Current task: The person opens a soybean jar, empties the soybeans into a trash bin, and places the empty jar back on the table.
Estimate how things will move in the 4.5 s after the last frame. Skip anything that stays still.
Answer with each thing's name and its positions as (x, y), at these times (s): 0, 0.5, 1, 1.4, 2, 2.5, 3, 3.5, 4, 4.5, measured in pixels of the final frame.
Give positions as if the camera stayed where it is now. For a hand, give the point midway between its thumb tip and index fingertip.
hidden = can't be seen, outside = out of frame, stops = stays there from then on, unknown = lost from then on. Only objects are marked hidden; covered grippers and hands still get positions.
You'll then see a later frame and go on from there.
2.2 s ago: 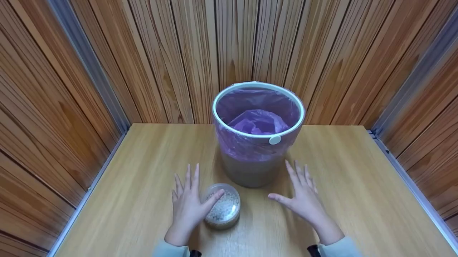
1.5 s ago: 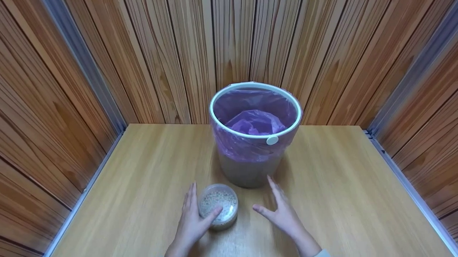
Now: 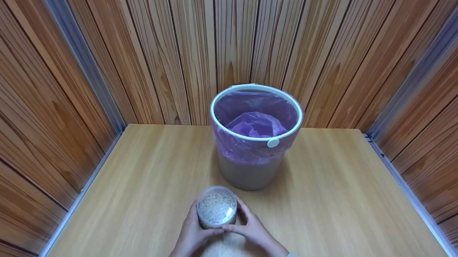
clear plastic jar: (218, 210) (220, 210) (229, 207) (238, 203) (251, 209) (256, 212) (258, 220) (253, 220) (250, 215) (253, 227)
round translucent plastic lid: (217, 206) (219, 207) (230, 203) (240, 199) (254, 203) (259, 206) (262, 212) (256, 212) (254, 211) (257, 218)
left hand: (214, 214) (216, 215) (226, 210) (237, 204) (251, 208) (254, 208) (256, 213) (249, 213) (247, 214) (249, 221)
right hand: (234, 210) (234, 209) (246, 207) (257, 203) (262, 203) (263, 208) (267, 213) (266, 212) (258, 218) (264, 220)

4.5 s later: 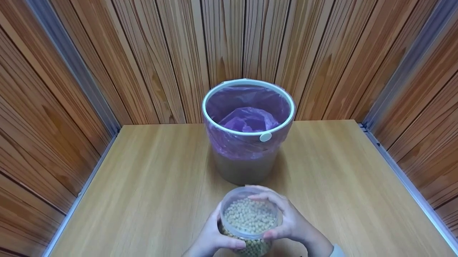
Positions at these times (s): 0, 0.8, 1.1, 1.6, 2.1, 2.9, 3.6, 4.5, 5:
clear plastic jar: (248, 221) (240, 206) (244, 209) (249, 215) (244, 210) (221, 178) (210, 148) (209, 123) (209, 114)
round translucent plastic lid: (251, 212) (243, 200) (247, 204) (253, 207) (257, 200) (289, 193) (293, 200) (291, 211) (293, 210)
left hand: (244, 216) (240, 205) (241, 207) (243, 208) (241, 205) (217, 178) (208, 148) (208, 121) (208, 113)
right hand: (258, 214) (248, 206) (252, 210) (261, 211) (266, 205) (294, 197) (298, 201) (298, 214) (301, 193)

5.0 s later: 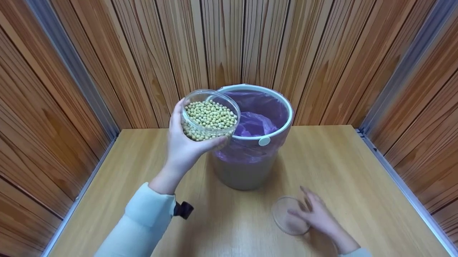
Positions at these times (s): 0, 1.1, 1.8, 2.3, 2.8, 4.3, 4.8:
clear plastic jar: (209, 119) (215, 112) (225, 101) (234, 107) stops
left hand: (208, 117) (215, 112) (226, 101) (239, 107) stops
right hand: (299, 198) (289, 110) (280, 113) stops

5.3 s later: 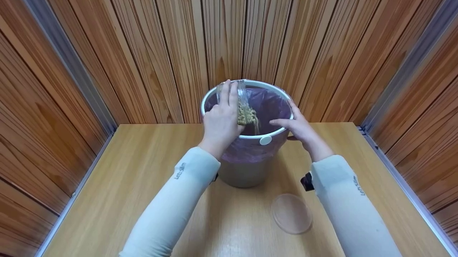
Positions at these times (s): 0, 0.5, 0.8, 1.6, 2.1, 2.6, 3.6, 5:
clear plastic jar: (235, 104) (235, 103) (235, 103) (236, 102) (237, 101) (239, 101) (241, 100) (246, 99)

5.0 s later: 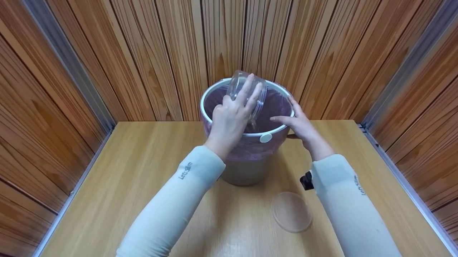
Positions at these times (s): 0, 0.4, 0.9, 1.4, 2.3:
clear plastic jar: (246, 96) (249, 96) (253, 97) (261, 97) (255, 101)
left hand: (251, 97) (254, 98) (259, 100) (265, 101) (261, 103)

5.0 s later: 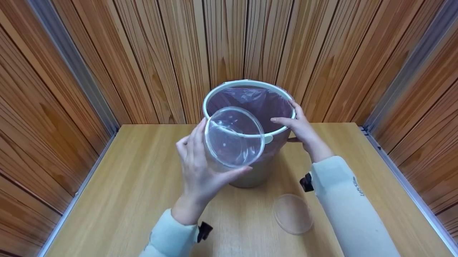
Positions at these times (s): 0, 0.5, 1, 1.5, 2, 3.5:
clear plastic jar: (233, 138) (229, 158) (226, 174) (230, 184) (230, 194) (231, 208)
left hand: (231, 146) (229, 164) (227, 179) (230, 189) (231, 199) (228, 214)

